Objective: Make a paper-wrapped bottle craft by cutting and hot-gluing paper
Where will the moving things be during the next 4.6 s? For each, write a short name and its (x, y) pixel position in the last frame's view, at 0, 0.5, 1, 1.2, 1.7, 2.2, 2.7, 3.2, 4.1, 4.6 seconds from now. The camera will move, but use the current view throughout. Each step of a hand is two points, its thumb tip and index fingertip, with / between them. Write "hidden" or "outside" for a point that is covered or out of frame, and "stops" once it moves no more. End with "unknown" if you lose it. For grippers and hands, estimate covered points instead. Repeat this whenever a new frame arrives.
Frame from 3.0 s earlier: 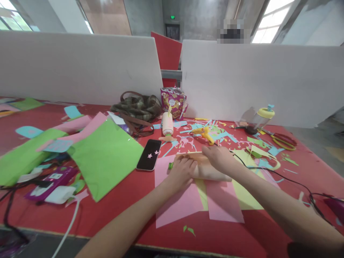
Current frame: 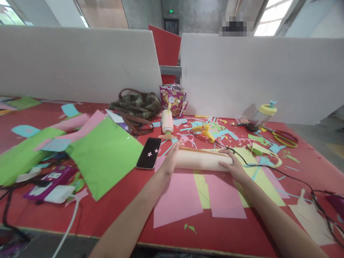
left hand: (178, 146)/(183, 141) (182, 153)/(184, 152) (182, 155)/(187, 155) (182, 155)/(187, 154) (181, 156)/(188, 155) (188, 160)/(188, 156) (188, 161)/(191, 158) (188, 161)/(191, 159) (187, 163)/(185, 158) (190, 166)/(189, 158)
right hand: (220, 163)/(220, 155) (221, 162)/(220, 153) (197, 173)/(192, 160) (196, 172)/(191, 158) (193, 165)/(190, 157) (197, 158)/(196, 154) (214, 155)/(212, 155) (222, 153)/(220, 151) stops

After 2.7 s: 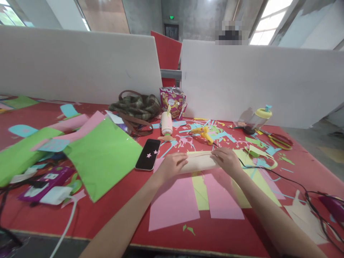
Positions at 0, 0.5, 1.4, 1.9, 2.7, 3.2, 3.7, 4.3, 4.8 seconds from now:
yellow hot glue gun: (203, 133) (203, 133) (203, 133) (203, 133) (203, 130) (196, 137) (196, 139) (194, 138) (194, 137)
left hand: (187, 162)/(190, 159) (187, 162)/(190, 160) (186, 164)/(184, 159) (189, 167)/(188, 159) (189, 167)/(188, 160) (188, 167)/(188, 159) (189, 170)/(188, 158) (189, 173)/(187, 157) (184, 175)/(181, 159)
right hand: (212, 156)/(211, 156) (220, 154)/(218, 153) (220, 154)/(219, 156) (218, 153)/(219, 154) (203, 135)/(204, 132) (201, 141)/(201, 139) (204, 146)/(201, 143) (200, 142)/(200, 141) (199, 142)/(199, 141)

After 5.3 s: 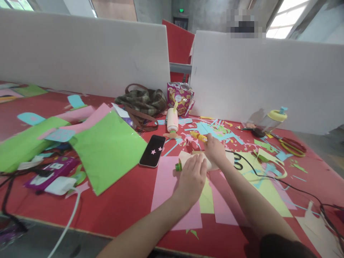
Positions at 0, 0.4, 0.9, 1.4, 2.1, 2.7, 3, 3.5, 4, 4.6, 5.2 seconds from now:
yellow hot glue gun: (200, 137) (205, 134) (237, 135) (244, 139) (243, 142) (237, 138) (237, 139) (236, 138) stops
left hand: (201, 172)/(205, 161) (201, 166)/(204, 158) (202, 166)/(204, 161) (203, 167)/(205, 162) (204, 167)/(206, 160) (199, 167)/(199, 156) (178, 161)/(187, 160) (179, 159)/(183, 158) (182, 160)/(184, 162) (184, 163)/(188, 160) (183, 164)/(188, 161)
right hand: (206, 142)/(206, 141) (208, 139)/(209, 136) (229, 143)/(232, 146) (234, 147)/(235, 146) (231, 148)/(234, 150) (228, 150)/(231, 148) (228, 149)/(230, 149) (227, 148)/(229, 148) stops

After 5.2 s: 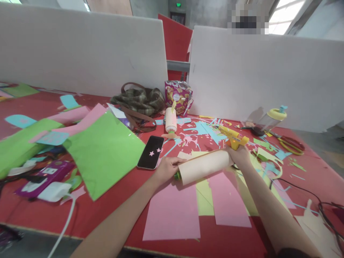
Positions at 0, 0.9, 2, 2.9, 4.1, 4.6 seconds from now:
green-capped bottle wrapped in cream paper: (204, 166) (205, 168) (205, 169) (204, 168) (203, 174) (204, 175)
yellow hot glue gun: (234, 138) (232, 139) (249, 147) (207, 170) (204, 167) (205, 166)
right hand: (227, 146)/(228, 147) (225, 150)/(228, 148) (237, 155)/(235, 153) (207, 179)/(210, 180) (206, 174)/(205, 173) unknown

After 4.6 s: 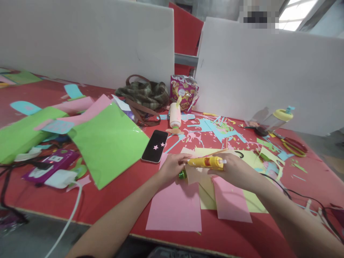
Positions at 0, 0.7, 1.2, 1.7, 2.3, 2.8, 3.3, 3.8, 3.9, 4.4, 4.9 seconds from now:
yellow hot glue gun: (210, 162) (212, 161) (215, 162) (215, 164) (213, 165) (212, 165) (213, 164) (219, 163) (220, 163) (236, 160) (260, 151)

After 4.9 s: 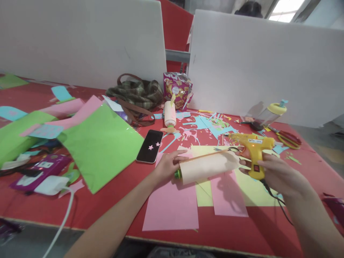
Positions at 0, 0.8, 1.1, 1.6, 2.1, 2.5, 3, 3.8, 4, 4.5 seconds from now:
yellow hot glue gun: (254, 146) (228, 168) (224, 167) (223, 165) (225, 164) (230, 162) (238, 161) (251, 158) (254, 158) (261, 157)
right hand: (254, 160)/(245, 157) (239, 187)/(228, 180) (234, 185)/(222, 178) (233, 183)/(221, 176) (233, 180)/(223, 174) (239, 179)/(231, 173) (246, 176)/(239, 173) (259, 171)/(252, 169) (262, 171)/(256, 169) (268, 169)/(265, 168)

